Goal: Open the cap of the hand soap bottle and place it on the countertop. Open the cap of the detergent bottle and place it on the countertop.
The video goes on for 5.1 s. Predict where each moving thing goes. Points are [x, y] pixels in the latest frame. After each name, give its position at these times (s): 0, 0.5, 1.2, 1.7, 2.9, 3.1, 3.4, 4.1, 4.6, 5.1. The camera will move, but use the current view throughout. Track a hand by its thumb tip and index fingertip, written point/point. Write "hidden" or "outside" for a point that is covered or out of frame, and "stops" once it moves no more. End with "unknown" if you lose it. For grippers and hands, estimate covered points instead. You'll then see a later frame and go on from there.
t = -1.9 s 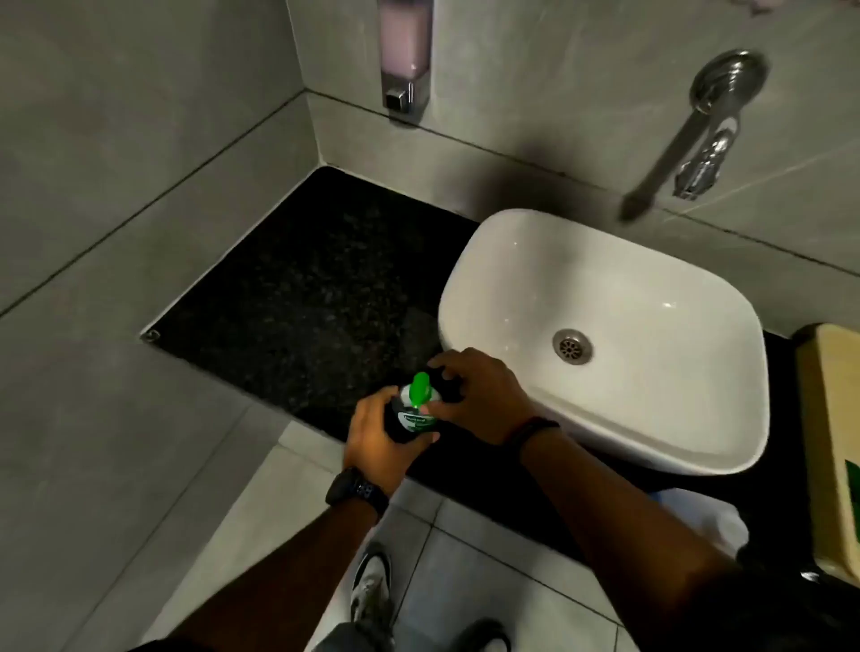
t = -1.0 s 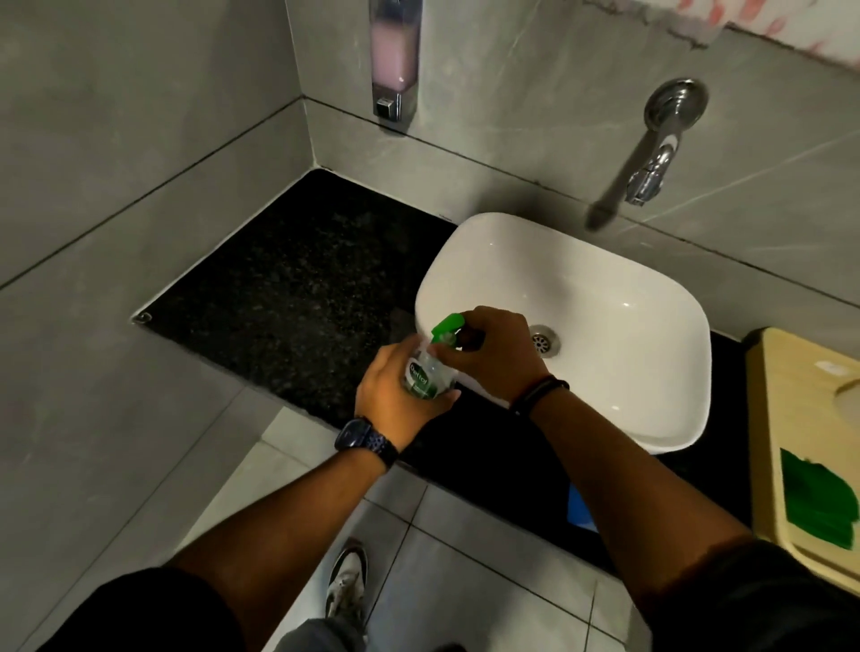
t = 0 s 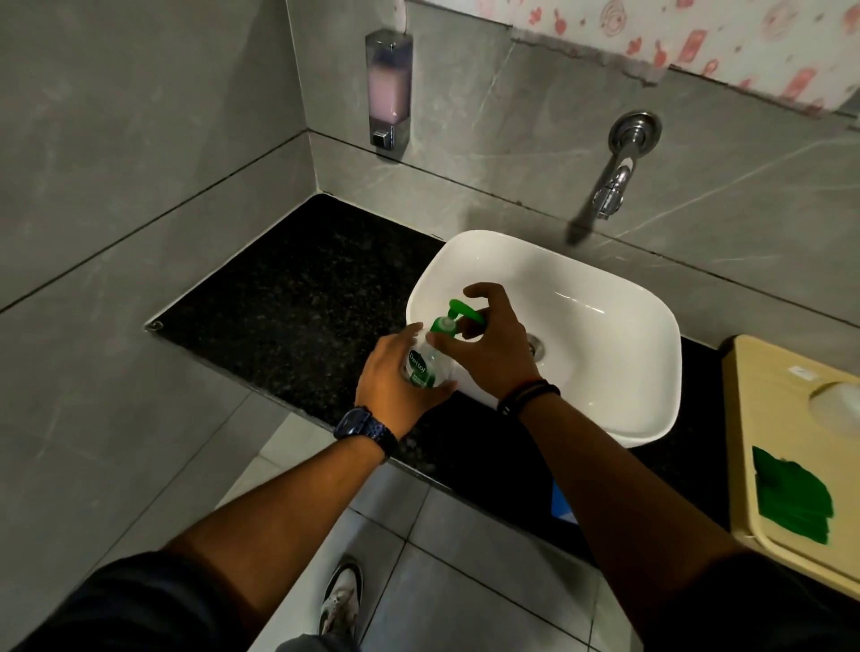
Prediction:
clear hand soap bottle: [426, 364] [429, 365] [426, 366] [427, 363] [374, 384] stops
green pump head: [450, 321] [450, 317] [446, 323] [452, 308] [428, 432] [428, 437] [425, 434] [432, 436] stops
blue detergent bottle: [560, 503] [560, 503] [560, 503] [560, 503] [560, 503] [560, 503] [560, 503] [616, 501] [619, 494] [621, 493]
left hand: [458, 383]/[423, 323] [462, 384]/[426, 323] [461, 386]/[422, 326] [456, 385]/[420, 327] [400, 402]/[366, 360] [400, 407]/[362, 357] [405, 384]/[356, 336] [628, 498]/[623, 445] [639, 487]/[620, 460] [649, 490]/[625, 432]
right hand: [428, 336]/[461, 293] [433, 337]/[470, 287] [430, 343]/[467, 289] [434, 326]/[471, 280] [426, 443]/[428, 415] [426, 449]/[430, 415] [429, 423]/[443, 393] [620, 535]/[639, 469] [590, 507]/[615, 461] [588, 508]/[617, 463]

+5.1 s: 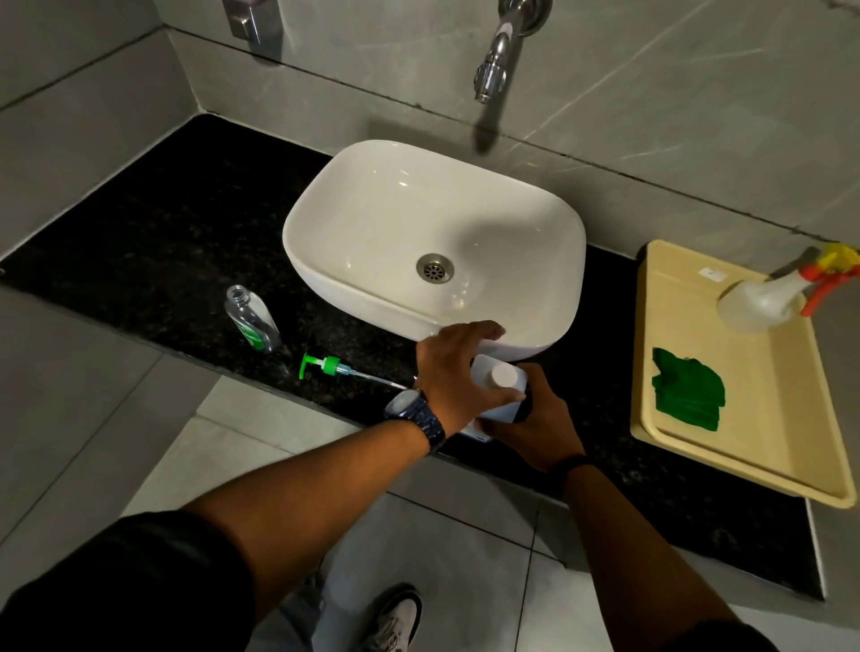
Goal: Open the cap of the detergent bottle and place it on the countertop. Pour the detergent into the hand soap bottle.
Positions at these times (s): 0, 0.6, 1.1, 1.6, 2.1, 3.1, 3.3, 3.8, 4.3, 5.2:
clear hand soap bottle: [251, 320] [251, 320] [251, 320] [251, 320] [251, 320] [255, 264] [289, 179] outside outside outside
blue detergent bottle: [497, 397] [494, 395] [494, 397] [485, 398] [483, 396] [491, 378] [526, 284] outside outside outside
white bottle cap: [504, 376] [503, 375] [507, 349] [402, 395] [400, 404] [390, 407] [390, 407] [390, 407] [390, 407] hidden
left hand: [524, 389]/[502, 333] [527, 408]/[511, 331] [515, 363]/[507, 334] [403, 405]/[410, 379] [410, 401]/[396, 376] [291, 271]/[240, 242] [333, 199]/[277, 152] outside outside outside
right hand: [470, 416]/[499, 368] [473, 418]/[498, 368] [478, 414]/[495, 378] [475, 421]/[499, 375] [474, 420]/[501, 374] [478, 388]/[515, 341] [510, 293]/[560, 247] outside outside outside

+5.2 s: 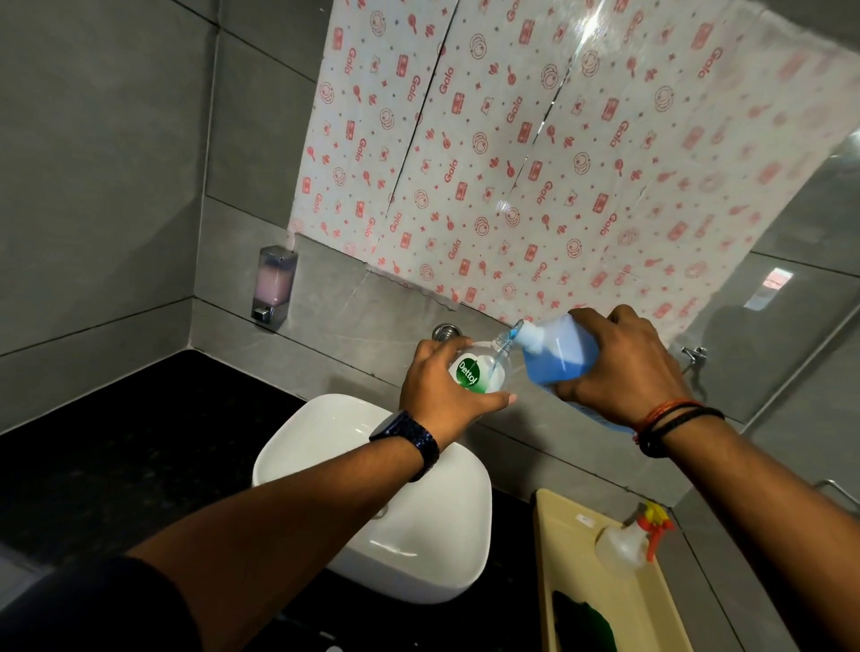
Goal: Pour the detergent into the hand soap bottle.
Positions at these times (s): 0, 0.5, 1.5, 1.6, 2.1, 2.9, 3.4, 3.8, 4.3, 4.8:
clear hand soap bottle: [478, 370] [479, 368] [482, 365] [482, 364] [484, 362] [487, 359] stops
blue detergent bottle: [567, 359] [570, 356] [574, 349] [575, 348] [579, 346] [582, 343] [587, 341] stops
left hand: [518, 396]/[477, 344] [518, 394]/[476, 340] [521, 392]/[479, 336] [522, 391]/[478, 335] [526, 389]/[481, 333] [530, 386]/[484, 330] [535, 384]/[489, 331] stops
right hand: [549, 386]/[568, 311] [549, 384]/[571, 309] [554, 381]/[575, 300] [553, 380]/[576, 300] [557, 378]/[577, 298] [561, 375]/[582, 296] [567, 374]/[586, 297] stops

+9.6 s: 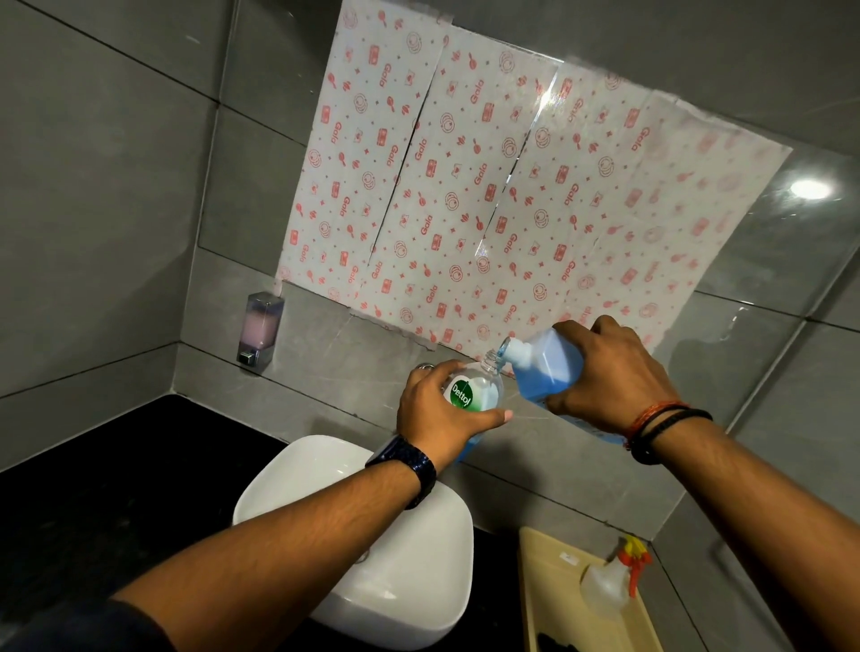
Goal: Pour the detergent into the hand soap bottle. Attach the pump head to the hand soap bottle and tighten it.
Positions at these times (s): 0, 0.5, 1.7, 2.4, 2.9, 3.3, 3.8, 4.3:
clear hand soap bottle: [472, 393] [466, 396] [189, 567] [166, 601] [160, 607] [174, 572] [247, 507] [271, 491]
green pump head: hidden hidden outside outside outside [237, 598] [289, 400] [288, 439]
blue detergent bottle: [552, 370] [549, 377] outside outside stops
left hand: [511, 412]/[470, 366] [507, 412]/[462, 366] [222, 566]/[185, 538] [196, 615]/[162, 580] [189, 623]/[157, 581] [202, 588]/[169, 544] [269, 529]/[243, 478] [291, 513]/[270, 457]
right hand: [538, 402]/[552, 331] [532, 405]/[548, 333] outside/[407, 623] [413, 638]/[444, 613] outside/[251, 636] [234, 606]/[241, 579] [278, 415]/[295, 391] [277, 456]/[285, 432]

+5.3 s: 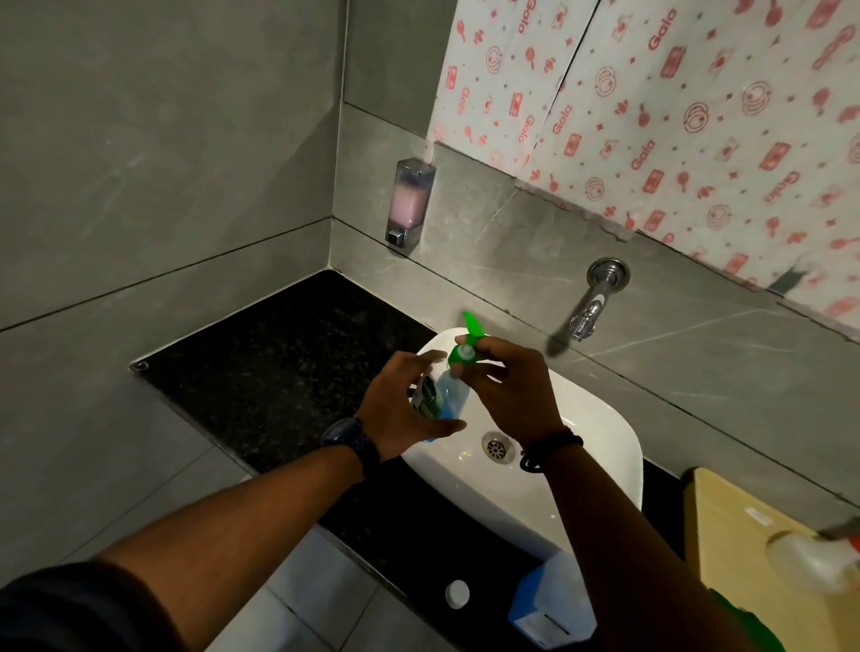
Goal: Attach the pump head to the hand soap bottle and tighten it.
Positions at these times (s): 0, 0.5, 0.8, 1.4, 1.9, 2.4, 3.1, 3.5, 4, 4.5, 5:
clear hand soap bottle: [442, 394] [445, 395] [446, 393] [450, 394] [453, 397] [455, 395] [456, 394] [447, 393] [438, 397] [376, 418] [343, 453]
green pump head: [466, 345] [471, 345] [475, 343] [477, 344] [486, 348] [483, 344] [480, 344] [468, 341] [455, 355] [388, 379] [350, 428]
left hand: [465, 422]/[444, 353] [469, 419]/[444, 356] [470, 418]/[447, 351] [476, 422]/[453, 355] [481, 427]/[460, 359] [480, 424]/[454, 351] [480, 421]/[455, 348] [470, 417]/[445, 346] [455, 423]/[438, 353] [398, 439]/[373, 385] [365, 473]/[340, 424]
right hand: [452, 362]/[455, 344] [456, 361]/[479, 345] [448, 362]/[501, 318] [453, 356]/[516, 308] [458, 357]/[516, 313] [461, 364]/[515, 307] [457, 360]/[473, 345] [455, 357]/[466, 341] [451, 336]/[444, 328] [418, 376]/[423, 379] [356, 519]/[376, 481]

